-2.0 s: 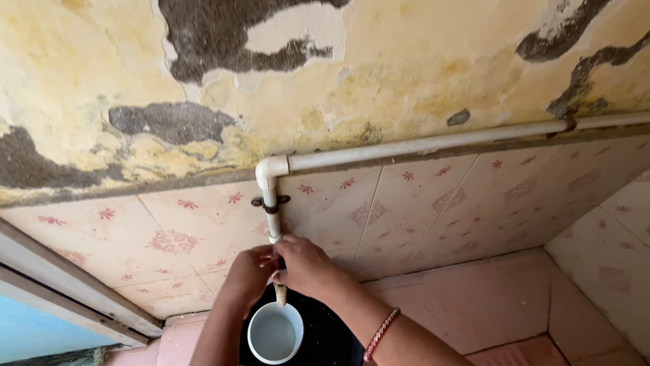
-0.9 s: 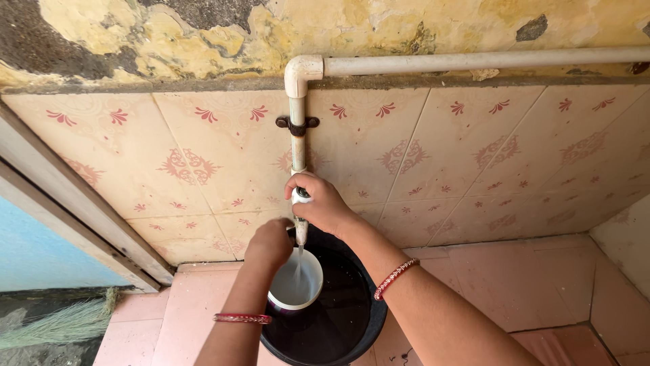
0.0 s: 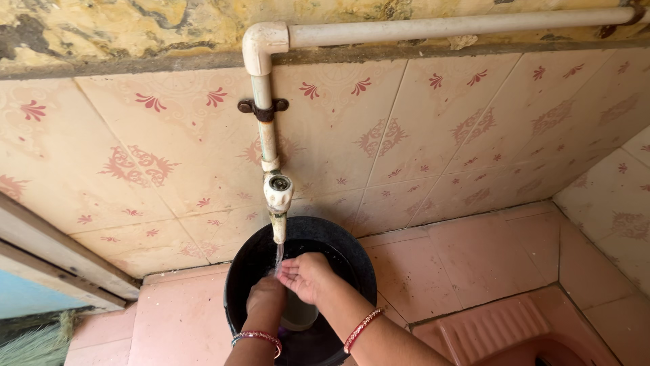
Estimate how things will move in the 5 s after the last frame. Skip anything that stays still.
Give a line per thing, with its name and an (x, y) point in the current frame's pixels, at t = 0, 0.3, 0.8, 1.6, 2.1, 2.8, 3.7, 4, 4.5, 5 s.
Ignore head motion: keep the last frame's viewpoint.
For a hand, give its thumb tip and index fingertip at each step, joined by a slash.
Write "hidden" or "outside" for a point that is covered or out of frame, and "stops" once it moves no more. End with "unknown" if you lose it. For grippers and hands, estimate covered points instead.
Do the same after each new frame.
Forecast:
white plastic tub with pink label: (299, 315) (299, 315) (297, 301) (290, 285) (339, 295) (463, 258) (445, 273) (442, 259) (458, 271) (438, 263)
left hand: (275, 284)/(277, 285) (276, 285)/(275, 287) (270, 261)/(275, 248) (285, 247)/(288, 235) (278, 231)/(280, 232) (366, 221)/(368, 224) (361, 220)/(366, 216) (348, 190)/(349, 194) (362, 203)/(361, 199) (353, 197)/(351, 191)
right hand: (294, 261)/(283, 265) (286, 273)/(280, 274) (294, 297)/(291, 292) (289, 311)/(300, 297) (329, 296)/(334, 275) (433, 241)/(435, 228) (421, 264)/(420, 250) (415, 249)/(414, 237) (427, 258)/(427, 246) (410, 255)/(409, 242)

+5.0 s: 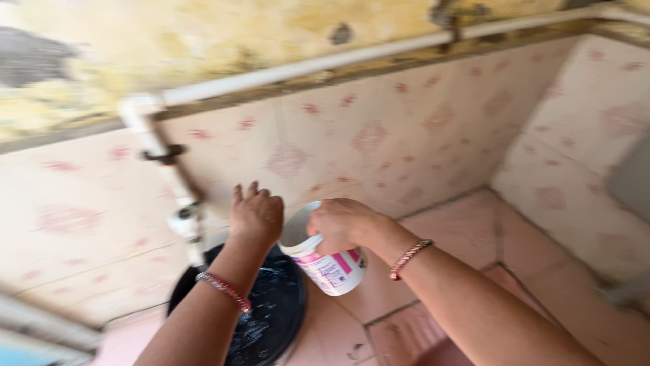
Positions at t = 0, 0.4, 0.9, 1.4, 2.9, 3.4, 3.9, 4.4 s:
white plastic tub with pink label: (325, 254) (284, 263) (279, 267) (293, 270) (504, 234) (476, 281) (583, 198) (530, 253)
left hand: (273, 211)/(274, 206) (199, 208)/(194, 204) (214, 197)/(187, 206) (258, 215)/(252, 213) (437, 209)/(449, 183) (432, 215)/(449, 211) (480, 184)/(488, 169) (457, 202)/(466, 197)
right hand: (323, 253)/(324, 242) (280, 263)/(283, 250) (276, 266)/(280, 257) (288, 266)/(291, 259) (497, 219)/(498, 208) (457, 260)/(460, 255) (576, 161)/(573, 158) (531, 238)/(541, 231)

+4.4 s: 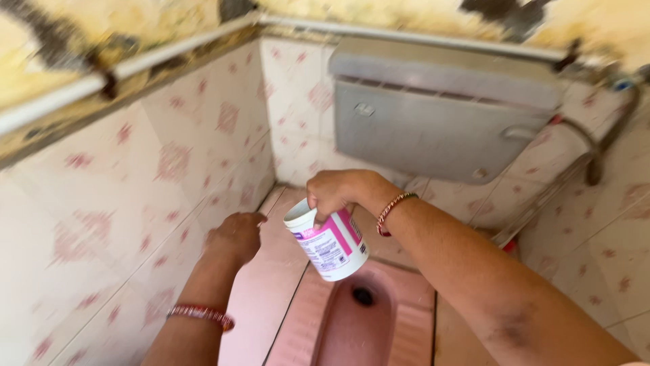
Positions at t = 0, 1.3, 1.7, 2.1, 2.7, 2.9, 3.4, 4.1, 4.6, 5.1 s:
white plastic tub with pink label: (328, 240) outside outside outside outside outside outside (350, 213) (444, 187) (559, 102)
left hand: (254, 228)/(263, 217) outside outside outside outside outside (34, 363)/(43, 355) (309, 201)/(317, 184) (411, 185)/(409, 177) (499, 119)/(499, 109)
right hand: (322, 228)/(328, 217) outside outside outside outside outside outside (335, 200)/(335, 194) (447, 180)/(435, 175) (578, 102)/(539, 101)

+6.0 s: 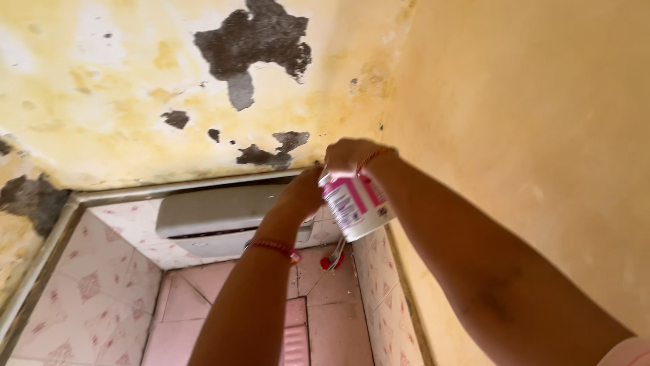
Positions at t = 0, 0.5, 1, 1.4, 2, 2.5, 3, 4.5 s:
white plastic tub with pink label: (356, 201) (376, 170) (367, 241) (380, 314) (385, 258) (354, 293) (375, 280) outside
left hand: (324, 185)/(325, 167) (348, 157)/(349, 131) (346, 215)/(358, 203) (357, 277)/(368, 265) (357, 235)/(371, 222) (303, 263)/(319, 251) (324, 258)/(337, 244) outside
right hand: (327, 179)/(335, 176) (366, 145)/(365, 140) (362, 222)/(370, 217) (375, 276)/(384, 277) (384, 240)/(390, 236) (337, 269)/(345, 262) (367, 242)/(375, 242) outside

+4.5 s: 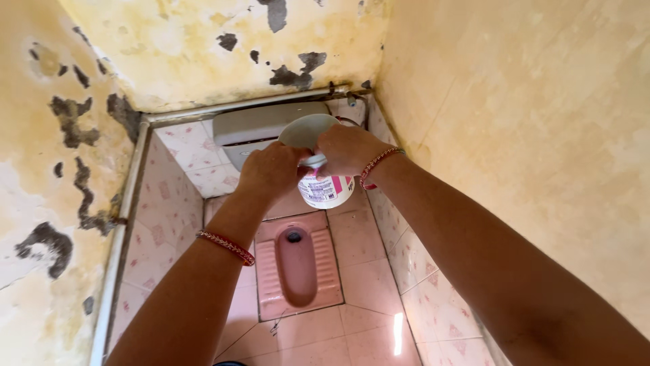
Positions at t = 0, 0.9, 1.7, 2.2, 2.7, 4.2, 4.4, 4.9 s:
white plastic tub with pink label: (319, 166) (244, 244) (222, 290) (190, 316) outside outside outside outside
left hand: (310, 172)/(312, 155) (235, 258)/(242, 243) (208, 309)/(217, 297) (177, 336)/(183, 321) outside outside outside outside
right hand: (322, 181)/(329, 162) (248, 266)/(265, 249) (223, 317)/(243, 305) (196, 343)/(213, 332) outside outside outside outside

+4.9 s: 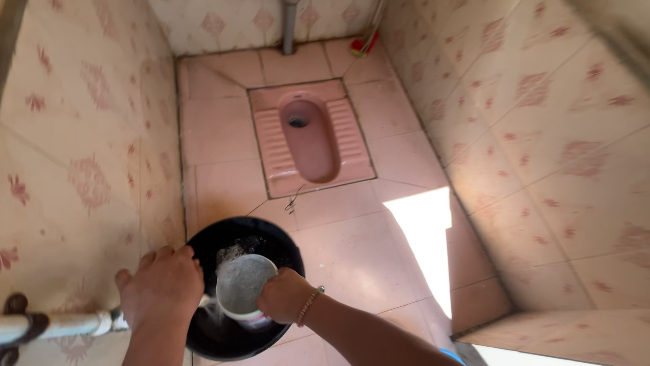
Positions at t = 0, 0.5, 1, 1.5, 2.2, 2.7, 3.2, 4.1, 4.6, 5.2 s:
white plastic tub with pink label: (247, 291) (355, 233) (592, 161) outside outside outside outside outside outside (272, 151)
left hand: (192, 260)/(186, 255) (363, 191)/(355, 188) (566, 100)/(577, 76) outside (557, 37)/(567, 50) outside outside outside outside (218, 141)/(238, 128)
right hand: (272, 313)/(280, 311) (346, 253)/(363, 243) (581, 126)/(583, 123) outside outside/(636, 63) outside outside outside outside (270, 126)/(257, 126)

